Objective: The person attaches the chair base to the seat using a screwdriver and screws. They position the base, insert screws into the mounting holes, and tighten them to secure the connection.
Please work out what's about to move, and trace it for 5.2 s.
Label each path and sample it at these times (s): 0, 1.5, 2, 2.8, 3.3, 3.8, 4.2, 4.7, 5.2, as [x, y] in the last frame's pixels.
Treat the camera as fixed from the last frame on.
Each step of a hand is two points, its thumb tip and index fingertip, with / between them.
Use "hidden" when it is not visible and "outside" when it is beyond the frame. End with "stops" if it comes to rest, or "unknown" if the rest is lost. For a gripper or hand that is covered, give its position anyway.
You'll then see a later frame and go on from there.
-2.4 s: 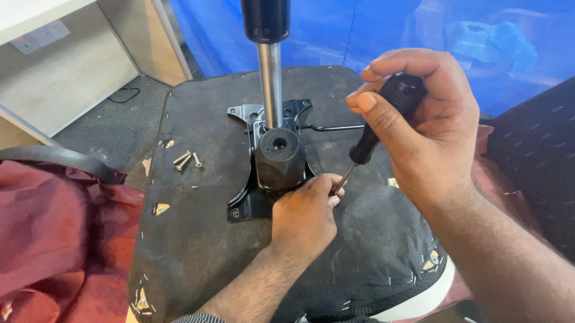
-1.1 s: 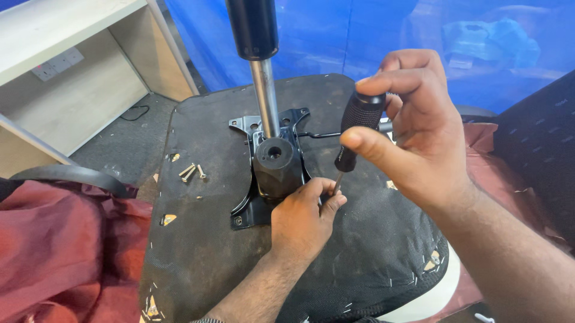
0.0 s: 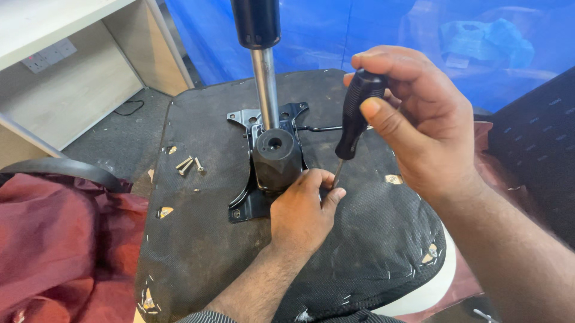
black-handled screwdriver: [353, 128] [363, 132] [361, 133] [361, 136] stops
left hand: [343, 194]/[330, 186] [338, 188]/[339, 179] [344, 191]/[330, 184] [345, 188]/[329, 182] [340, 188]/[332, 172] [342, 189]/[335, 187] [355, 193]/[330, 180] [345, 184]/[337, 179] [345, 189]/[334, 187]
right hand: [364, 113]/[373, 68] [354, 118]/[372, 71] [350, 119]/[381, 62] [345, 126]/[385, 70] [349, 126]/[386, 76] [347, 127]/[382, 76] [348, 127]/[378, 79] [348, 124]/[379, 72] [347, 128]/[375, 75]

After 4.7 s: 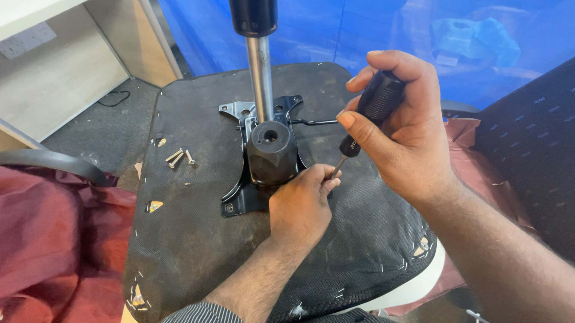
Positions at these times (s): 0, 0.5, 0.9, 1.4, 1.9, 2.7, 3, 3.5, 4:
left hand: [340, 181]/[332, 176] [340, 186]/[328, 184] [343, 189]/[332, 180] [332, 186]/[333, 184] [341, 189]/[329, 184] [345, 192]/[327, 178] [337, 185]/[330, 182] [345, 190]/[327, 175] [338, 190]/[330, 171]
right hand: [346, 120]/[378, 67] [344, 124]/[374, 70] [344, 118]/[367, 71] [346, 121]/[360, 74] [341, 128]/[356, 81] [344, 115]/[365, 75] [340, 120]/[360, 76] [340, 121]/[358, 76] [340, 119]/[363, 76]

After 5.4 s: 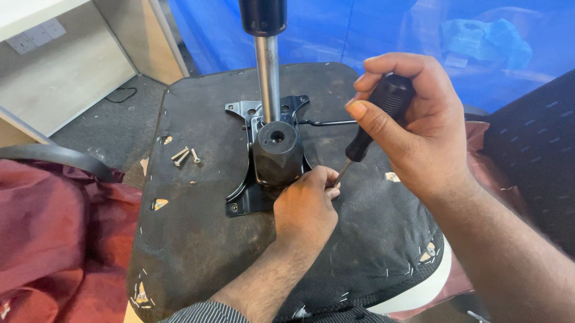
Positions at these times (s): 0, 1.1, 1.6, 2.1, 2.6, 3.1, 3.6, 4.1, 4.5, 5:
black-handled screwdriver: [367, 134] [364, 135] [363, 136] [364, 134] [363, 135] [362, 136] [364, 137] [363, 138] [364, 139] [357, 142]
left hand: [336, 188]/[333, 182] [336, 190]/[336, 182] [345, 190]/[332, 184] [350, 191]/[335, 181] [335, 187]/[335, 177] [348, 190]/[334, 182] [339, 190]/[338, 170] [340, 188]/[338, 181] [343, 195]/[334, 177] [339, 194]/[331, 186]
right hand: [355, 111]/[372, 71] [354, 110]/[371, 75] [349, 116]/[386, 60] [349, 110]/[377, 64] [350, 110]/[375, 63] [348, 113]/[370, 70] [353, 112]/[368, 75] [353, 116]/[366, 77] [353, 118]/[368, 79] [379, 138]/[385, 89]

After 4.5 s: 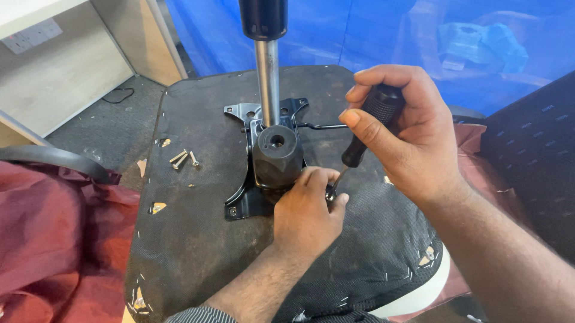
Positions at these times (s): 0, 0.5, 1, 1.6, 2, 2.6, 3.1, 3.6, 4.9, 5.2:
black-handled screwdriver: [360, 142] [354, 144] [369, 140] [367, 153] [357, 144] [362, 145] [352, 139] [359, 139] [352, 143] [355, 142]
left hand: [340, 197]/[332, 179] [336, 196]/[328, 188] [336, 195]/[330, 187] [338, 196]/[333, 193] [335, 199]/[332, 186] [341, 195]/[327, 195] stops
right hand: [350, 121]/[364, 82] [376, 141]/[381, 92] [360, 149]/[391, 81] [380, 104]/[392, 134] [365, 78]/[367, 111] [373, 93]/[381, 125] [362, 74]/[374, 119] [380, 70]/[368, 104] [378, 73]/[361, 121] [379, 71]/[363, 117]

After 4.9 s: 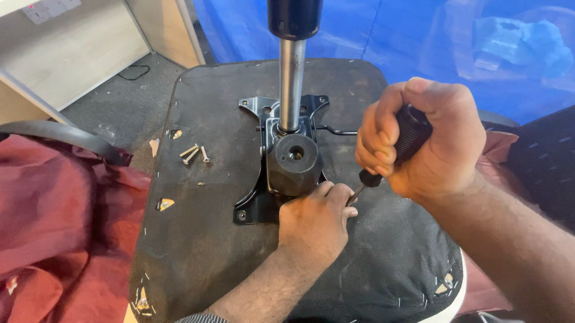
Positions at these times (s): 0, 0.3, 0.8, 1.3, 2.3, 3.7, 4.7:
right hand: [424, 83]/[397, 136] [425, 81]/[400, 131] [411, 108]/[427, 147] [409, 83]/[398, 134] [417, 95]/[425, 147] [430, 75]/[400, 113] [390, 76]/[388, 114]

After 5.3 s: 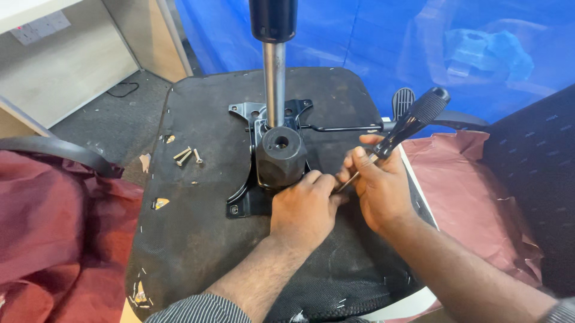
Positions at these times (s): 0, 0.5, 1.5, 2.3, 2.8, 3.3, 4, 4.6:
black-handled screwdriver: [394, 138] [378, 144] [377, 142] [349, 159] [348, 159] [349, 159] [346, 160] [343, 164]
silver screw: [197, 156] [197, 156] [226, 187] [233, 200] [234, 199] [237, 203] hidden hidden
left hand: [344, 199]/[331, 191] [254, 197]/[255, 192] [228, 190]/[226, 180] [236, 201]/[233, 190] [238, 201]/[234, 190] [235, 205]/[238, 194] [235, 206]/[234, 195] [234, 207]/[238, 199]
right hand: [358, 151]/[363, 140] [363, 152]/[361, 143] [361, 149]/[360, 143] [328, 172]/[338, 171] [329, 172]/[337, 171] [330, 172]/[337, 170] [329, 174]/[337, 172] [326, 175]/[335, 174]

